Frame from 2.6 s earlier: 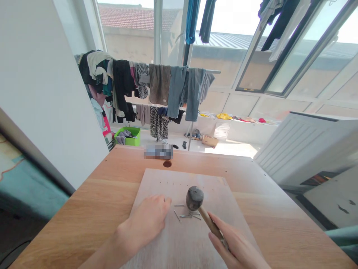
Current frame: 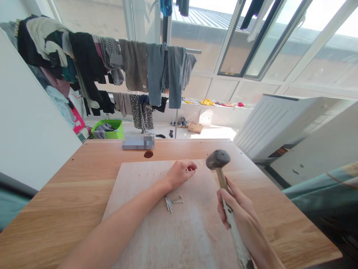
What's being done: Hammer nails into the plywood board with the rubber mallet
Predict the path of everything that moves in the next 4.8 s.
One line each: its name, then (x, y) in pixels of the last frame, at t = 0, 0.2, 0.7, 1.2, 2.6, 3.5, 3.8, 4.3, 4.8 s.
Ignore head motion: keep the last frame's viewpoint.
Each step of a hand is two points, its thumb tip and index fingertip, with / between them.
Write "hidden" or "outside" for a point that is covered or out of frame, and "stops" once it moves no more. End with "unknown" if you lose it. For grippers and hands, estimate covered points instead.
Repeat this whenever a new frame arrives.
rubber mallet: (226, 196) (217, 194) (215, 195) (210, 197) (214, 196) (213, 195) (206, 198) (202, 196) (204, 193)
steel nail: hidden hidden hidden hidden (179, 195) (182, 170) stops
left hand: (194, 172)/(197, 171) (194, 172)/(198, 167) (194, 172)/(198, 166) (194, 172)/(197, 166) (177, 198)/(174, 198) (185, 172)/(189, 169) (185, 172)/(189, 166) stops
right hand: (218, 189)/(213, 182) (211, 184)/(208, 180) (213, 189)/(209, 175) (207, 193)/(206, 177) (209, 190)/(209, 180) (209, 191)/(207, 177) (203, 195)/(200, 178) stops

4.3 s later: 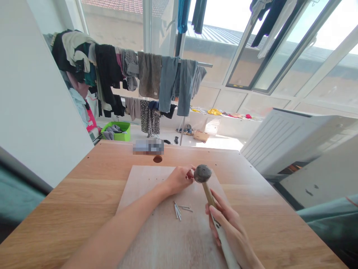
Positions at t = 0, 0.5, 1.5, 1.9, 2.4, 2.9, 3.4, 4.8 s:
rubber mallet: (213, 206) (214, 203) (223, 198) (227, 197) (225, 194) (205, 186) (198, 190) (209, 203)
steel nail: hidden hidden (181, 173) (181, 176) (182, 177) (181, 176) (181, 175) (186, 180)
steel nail: hidden hidden (187, 214) (187, 214) (187, 214) hidden hidden (173, 172)
left hand: (193, 180)/(199, 173) (193, 181)/(198, 174) (185, 177)/(189, 174) (186, 179)/(188, 179) (185, 179)/(189, 179) (184, 181)/(191, 171) (182, 180)/(190, 171) (178, 176)/(182, 172)
right hand: (212, 205)/(208, 188) (214, 203)/(211, 189) (218, 196)/(218, 191) (220, 196)/(221, 200) (216, 190)/(217, 197) (202, 180)/(195, 183) (200, 189)/(192, 187) (204, 185)/(200, 192)

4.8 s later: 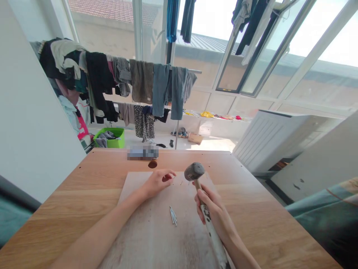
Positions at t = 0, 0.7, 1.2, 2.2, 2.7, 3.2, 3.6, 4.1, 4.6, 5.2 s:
rubber mallet: (204, 205) (197, 208) (194, 207) (198, 207) (199, 207) (198, 206) (198, 207) (194, 207) (187, 204) (183, 208)
steel nail: (168, 177) (170, 179) (170, 179) (174, 183) stops
steel nail: hidden hidden hidden (176, 220) (170, 197) (163, 177) (163, 179) stops
left hand: (174, 180)/(177, 177) (172, 183)/(176, 181) (173, 183)/(176, 178) (172, 227)/(175, 222) (171, 201)/(174, 205) (167, 179)/(167, 180) (165, 184)/(166, 183) stops
right hand: (198, 188)/(195, 195) (191, 192)/(189, 199) (189, 194)/(188, 206) (192, 193)/(191, 202) (192, 193)/(191, 203) (191, 193)/(190, 202) (191, 193)/(191, 203) (188, 194)/(188, 205) (180, 188)/(180, 197) (175, 196)/(174, 201)

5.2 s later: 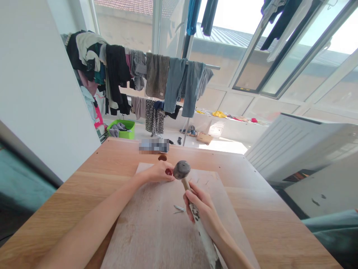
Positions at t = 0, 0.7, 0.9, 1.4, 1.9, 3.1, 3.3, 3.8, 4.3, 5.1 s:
rubber mallet: (192, 203) (201, 201) (202, 201) (198, 201) (194, 202) (191, 203) (189, 203) (185, 204) (185, 204) (198, 201)
steel nail: hidden (180, 209) (178, 197) (168, 170) (167, 171) (166, 172) (166, 172) (166, 172) (166, 172) (168, 177)
left hand: (173, 179)/(174, 179) (178, 214)/(179, 210) (175, 201)/(176, 198) (171, 176)/(174, 173) (171, 177)/(171, 175) (169, 178)/(171, 175) (169, 178)/(171, 173) (167, 178)/(170, 174) (168, 178)/(170, 174) (172, 180)/(171, 174)
right hand: (185, 190)/(183, 195) (196, 184)/(194, 191) (196, 184)/(194, 191) (191, 186)/(189, 193) (189, 187)/(185, 191) (185, 188)/(182, 193) (185, 188)/(181, 192) (181, 192)/(176, 197) (180, 193)/(174, 189) (193, 186)/(188, 185)

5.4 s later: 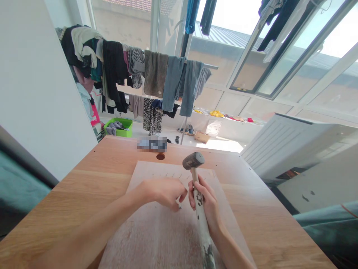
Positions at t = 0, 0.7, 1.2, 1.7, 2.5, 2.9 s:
rubber mallet: (199, 197) (197, 199) (194, 199) (192, 199) (175, 197) (171, 200)
steel nail: (178, 208) (157, 167) (158, 170) (157, 171) stops
left hand: (176, 208)/(179, 205) (161, 169)/(161, 169) (162, 172)/(163, 170) (161, 174)/(162, 173) (160, 174)/(162, 172) (159, 175)/(158, 174)
right hand: (195, 181)/(190, 184) (193, 183)/(188, 183) (189, 184)/(184, 184) (187, 185)/(181, 182) (170, 187)/(165, 178) (166, 190)/(162, 179)

